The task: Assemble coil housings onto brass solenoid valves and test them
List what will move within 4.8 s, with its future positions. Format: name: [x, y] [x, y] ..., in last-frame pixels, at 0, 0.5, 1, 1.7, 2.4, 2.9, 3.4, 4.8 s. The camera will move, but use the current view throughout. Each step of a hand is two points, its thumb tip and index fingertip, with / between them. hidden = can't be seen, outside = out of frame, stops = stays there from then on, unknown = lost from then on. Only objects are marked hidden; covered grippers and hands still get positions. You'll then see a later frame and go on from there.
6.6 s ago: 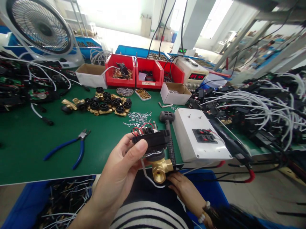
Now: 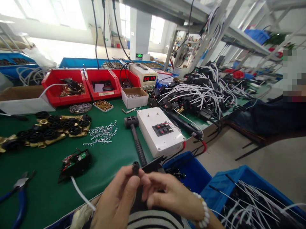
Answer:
black coil housing with circuit board and white cable: [76, 164] [76, 164] [76, 164] [76, 164] [100, 165] [108, 178] [115, 176] [100, 168]
white test cable with black connector: hidden [168, 157] [176, 166] [151, 165] [128, 181] stops
left hand: [139, 173]/[145, 172] [135, 175]/[144, 173] [134, 176]/[142, 172] [136, 179]/[147, 178] [103, 169]/[90, 150] [112, 183]/[93, 161] [111, 188]/[93, 158] [78, 133]/[75, 131]
right hand: [145, 202]/[143, 191] [160, 156]/[161, 159] [186, 159]/[177, 162] [158, 156]/[154, 161] [156, 106]/[155, 104] [148, 108]/[150, 115] [117, 213]/[113, 148] [144, 115]/[144, 111]

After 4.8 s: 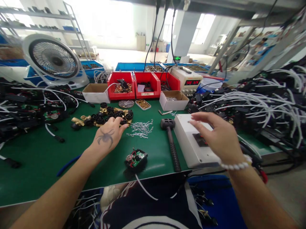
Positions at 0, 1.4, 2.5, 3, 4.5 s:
black coil housing with circuit board and white cable: [136, 160] [138, 161] [139, 147] [147, 143] [131, 151]
brass valve with black collar: [123, 121] [161, 156] [147, 175] [150, 163] [134, 165]
left hand: [127, 126]/[123, 123] [148, 154]/[145, 134] [130, 149]/[132, 129] [152, 168]/[136, 132] [133, 167]/[121, 148]
right hand: [190, 122]/[190, 118] [166, 164]/[156, 149] [152, 176]/[145, 165] [155, 160]/[147, 155] [140, 141]/[140, 141]

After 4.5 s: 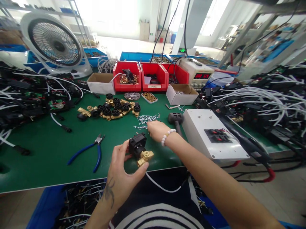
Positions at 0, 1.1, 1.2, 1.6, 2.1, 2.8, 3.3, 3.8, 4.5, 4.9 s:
black coil housing with circuit board and white cable: [138, 144] [151, 146] [153, 148] [154, 151] [150, 143] [152, 144] [149, 146] [153, 144] [154, 144] [151, 147]
brass valve with black collar: [144, 157] [162, 165] [163, 166] [160, 166] [156, 159] [157, 159] [156, 163] [159, 159] stops
dark gray mallet: [177, 125] [177, 125] [177, 125] [177, 125] [181, 122] [234, 114] [171, 149] [205, 130] [207, 134] [171, 141]
small metal retaining clip: [148, 127] [155, 147] [156, 150] [155, 154] [152, 148] [154, 149] stops
left hand: [143, 160]/[131, 140] [160, 165]/[148, 136] [161, 166]/[149, 135] [158, 165]/[151, 140] [155, 161]/[146, 137] [156, 162]/[148, 138] [157, 162]/[150, 138] [158, 161]/[151, 137] [158, 161]/[151, 137] [156, 160]/[149, 147]
right hand: [147, 135]/[148, 134] [160, 143]/[157, 147] [160, 145]/[157, 150] [159, 151]/[156, 147] [183, 137]/[183, 125] [219, 133]/[218, 158] [191, 152]/[206, 168] [201, 143]/[209, 163] [195, 147]/[205, 165] [168, 164]/[163, 146]

